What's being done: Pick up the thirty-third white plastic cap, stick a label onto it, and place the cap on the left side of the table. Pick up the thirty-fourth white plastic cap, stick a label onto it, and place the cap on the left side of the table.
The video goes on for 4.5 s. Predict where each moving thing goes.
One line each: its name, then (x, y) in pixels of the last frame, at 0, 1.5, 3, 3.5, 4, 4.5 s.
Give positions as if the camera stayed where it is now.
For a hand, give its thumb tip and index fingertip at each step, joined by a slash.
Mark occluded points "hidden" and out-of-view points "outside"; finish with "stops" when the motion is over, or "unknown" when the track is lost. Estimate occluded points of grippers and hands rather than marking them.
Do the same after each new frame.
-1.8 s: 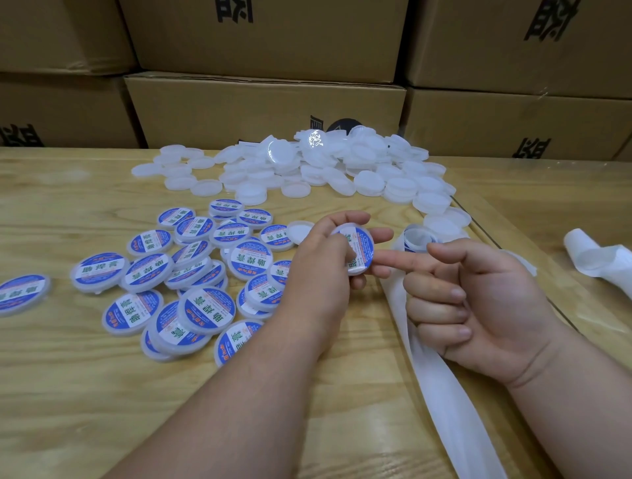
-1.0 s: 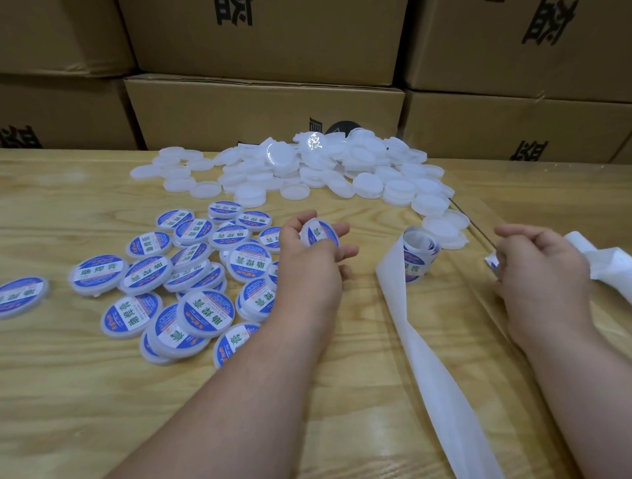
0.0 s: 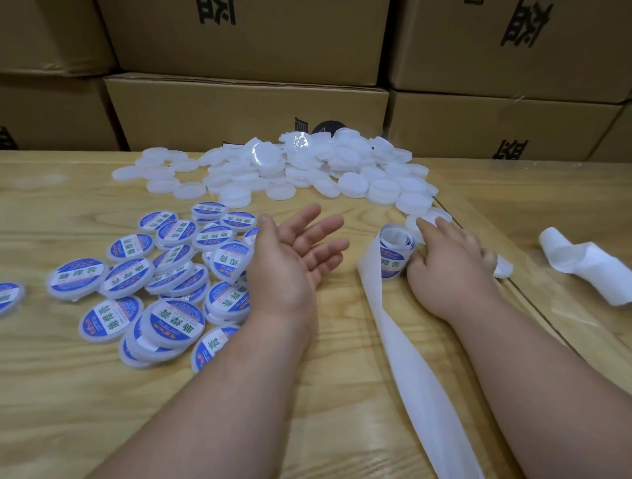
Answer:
white plastic cap: hidden (346, 240) (373, 272) (366, 268) (361, 262) (331, 247)
label roll with trailing backing strip: (394, 251) (394, 251) (433, 256) (432, 250) (432, 245) (408, 235)
left hand: (263, 215)/(318, 210) (360, 238)/(363, 247) (395, 277)/(410, 259) (406, 270)/(406, 258) (378, 258)/(391, 244) (348, 250)/(368, 234)
right hand: (418, 254)/(419, 218) (432, 179)/(430, 206) (402, 288)/(395, 290) (393, 284)/(383, 281) (398, 279)/(390, 279) (412, 269)/(412, 248)

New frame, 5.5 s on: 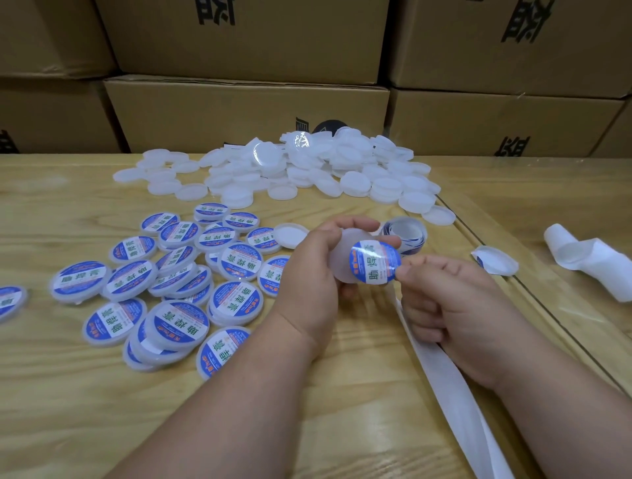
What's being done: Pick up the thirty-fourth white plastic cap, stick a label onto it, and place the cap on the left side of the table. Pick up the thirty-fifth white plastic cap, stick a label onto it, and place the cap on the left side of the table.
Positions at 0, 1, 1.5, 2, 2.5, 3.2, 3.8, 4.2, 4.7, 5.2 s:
white plastic cap: (348, 255) (364, 260) (350, 246) (330, 235) (278, 235) (277, 246) stops
white plastic cap: (382, 233) (382, 233) (382, 233) (382, 233) (382, 233) (382, 233) (379, 253) (370, 256) (356, 259) (347, 256)
label roll with trailing backing strip: (405, 236) (405, 236) (405, 236) (405, 236) (400, 237) (430, 242) (431, 245) (424, 245) (415, 244) (416, 242)
round blue and white label: (374, 262) (367, 263) (350, 246) (330, 235) (278, 235) (277, 246) stops
left hand: (340, 230)/(376, 230) (355, 262)/(383, 238) (374, 259)/(367, 226) (304, 207)/(325, 212) (294, 223)/(218, 215) (366, 256)/(380, 213) (386, 251)/(373, 267) (373, 248)/(387, 263) (388, 259)/(379, 240) (357, 255)/(372, 239)
right hand: (397, 275)/(402, 286) (383, 270)/(384, 291) (391, 270)/(368, 270) (403, 254)/(407, 230) (391, 259)/(395, 269) (403, 278)/(413, 294) (396, 274)/(409, 294) (396, 279)/(391, 278) (391, 273)/(377, 269) (404, 277)/(384, 260)

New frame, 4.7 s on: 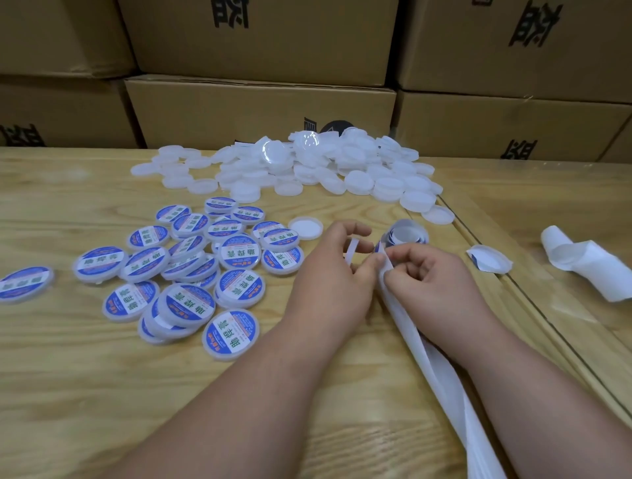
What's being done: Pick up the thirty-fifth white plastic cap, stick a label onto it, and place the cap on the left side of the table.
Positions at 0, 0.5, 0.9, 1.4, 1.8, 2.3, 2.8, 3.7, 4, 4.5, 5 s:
white plastic cap: (352, 251) (343, 248) (321, 241) (336, 245) (330, 242) (342, 244) (355, 249) (352, 249) (328, 233) (307, 224) (269, 224)
label roll with trailing backing strip: (407, 237) (408, 235) (393, 216) (396, 230) stops
round blue and white label: hidden hidden (358, 239) (376, 246) (378, 237) (370, 242) (358, 250) (354, 249) (328, 233) (307, 224) (269, 224)
left hand: (383, 252)/(374, 234) (354, 247)/(368, 233) (331, 249)/(349, 233) (351, 252)/(370, 242) (346, 242)/(369, 235) (326, 223)/(362, 218) (348, 237)/(374, 226) (351, 256)/(379, 226) (346, 242)/(342, 215) (309, 207)/(309, 203) (301, 218)/(293, 215)
right hand: (385, 266)/(372, 260) (397, 270)/(379, 253) (407, 265)/(397, 237) (389, 254)/(383, 243) (388, 246)/(390, 245) (388, 251)/(394, 263) (376, 254)/(369, 264) (375, 253)/(368, 268) (395, 243)/(381, 253) (390, 246)/(381, 248) (391, 245)/(381, 248)

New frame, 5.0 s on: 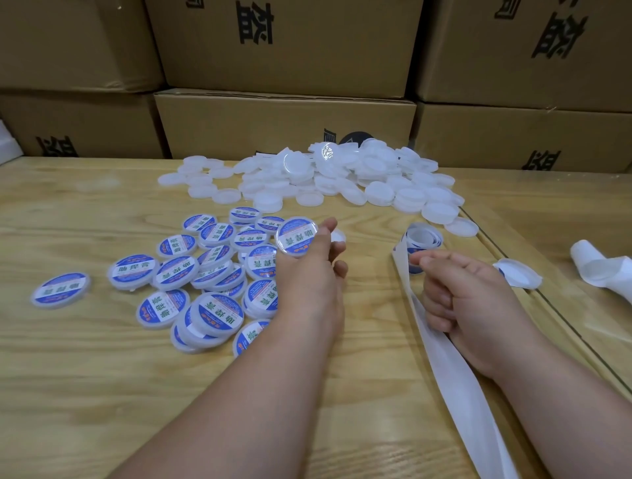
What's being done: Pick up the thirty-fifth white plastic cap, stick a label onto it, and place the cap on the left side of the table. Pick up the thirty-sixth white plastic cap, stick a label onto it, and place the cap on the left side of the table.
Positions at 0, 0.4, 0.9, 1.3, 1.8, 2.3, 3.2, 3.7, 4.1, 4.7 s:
white plastic cap: (297, 236) (269, 265) stops
white plastic cap: hidden hidden hidden hidden hidden hidden hidden (360, 222) (353, 244) (394, 255)
label roll with trailing backing strip: (423, 244) (423, 244) (423, 244) (423, 244) (423, 244) (420, 259) (443, 280) (443, 280) (443, 280) (445, 275)
round blue and white label: (297, 236) (269, 265) stops
left hand: (327, 230)/(319, 227) (288, 221)/(336, 219) (365, 228)/(382, 223) (373, 245)/(385, 235) (384, 251)/(397, 236) (412, 285)/(410, 225) (374, 258)/(390, 241) (353, 241)/(349, 213) (345, 218)/(358, 222) (411, 261)/(379, 216)
right hand: (419, 259)/(409, 262) (423, 261)/(413, 264) (448, 169)/(447, 167) (415, 168)/(427, 164) (384, 194)/(386, 199) (427, 215)/(433, 217) (342, 233)/(333, 199) (355, 238)/(347, 216) (364, 190)/(368, 181) (409, 298)/(422, 315)

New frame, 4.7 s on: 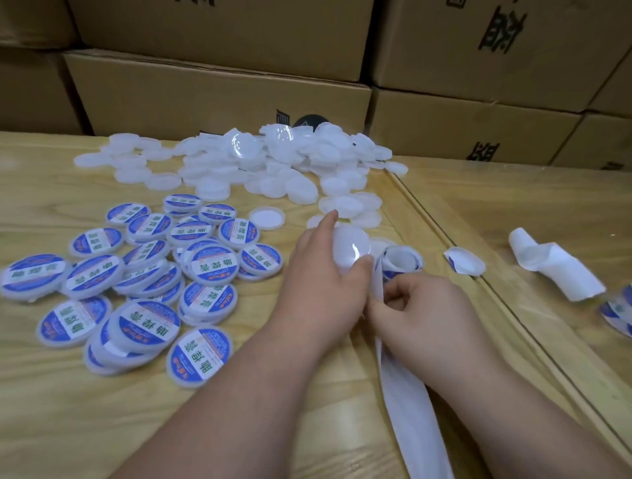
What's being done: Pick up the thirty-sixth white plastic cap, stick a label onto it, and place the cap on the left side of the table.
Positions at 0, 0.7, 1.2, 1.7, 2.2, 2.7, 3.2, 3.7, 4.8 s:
white plastic cap: (350, 247) (332, 235) (351, 259) (343, 255) (321, 247) (334, 258) (324, 244) (333, 247) (332, 242)
label roll with trailing backing strip: (400, 267) (403, 247) (410, 244) (407, 244) (403, 263) (406, 264) stops
round blue and white label: hidden hidden hidden hidden (361, 247) (379, 236) (389, 229) (337, 248) (332, 242)
left hand: (366, 253)/(334, 205) (352, 222)/(335, 236) (383, 256)/(377, 225) (356, 244)/(369, 232) (332, 248)/(358, 240) (327, 244)/(338, 215) (303, 202)/(334, 214) (322, 230)/(342, 218) (343, 227)/(344, 211)
right hand: (364, 293)/(378, 309) (380, 294)/(368, 266) (377, 270)/(370, 264) (389, 286)/(368, 264) (395, 259)/(396, 244) (392, 253)/(397, 250) (442, 243)/(402, 244) (415, 251)/(354, 256) (420, 249)/(348, 250)

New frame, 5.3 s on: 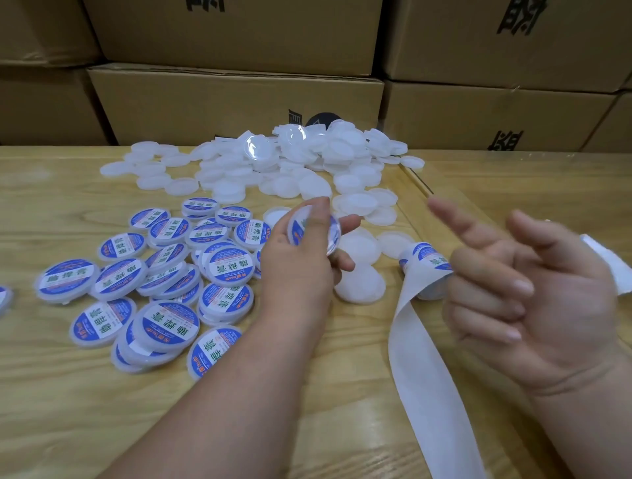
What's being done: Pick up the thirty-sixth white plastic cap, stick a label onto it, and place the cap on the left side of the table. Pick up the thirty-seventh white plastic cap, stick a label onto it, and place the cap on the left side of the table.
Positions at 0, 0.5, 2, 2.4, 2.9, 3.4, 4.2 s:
white plastic cap: (314, 229) (262, 224) (230, 227) stops
white plastic cap: (359, 282) (359, 282) (359, 282) (359, 282) (359, 282) (366, 275) (365, 253)
label roll with trailing backing strip: (427, 269) (429, 269) (434, 258) (432, 271) (420, 253) (429, 252) (432, 244)
round blue and white label: (314, 229) (262, 224) hidden hidden hidden hidden hidden
left hand: (320, 196)/(326, 200) (291, 209)/(286, 215) (428, 275)/(413, 254) (418, 275)/(414, 256) (407, 269)/(412, 256) (376, 272)/(352, 237) (389, 255)/(378, 247)
right hand: (497, 218)/(421, 205) (423, 276)/(429, 248) (412, 275)/(428, 208) (433, 270)/(453, 250) (433, 259)/(432, 261) (432, 272)/(429, 283) (429, 257)/(423, 270)

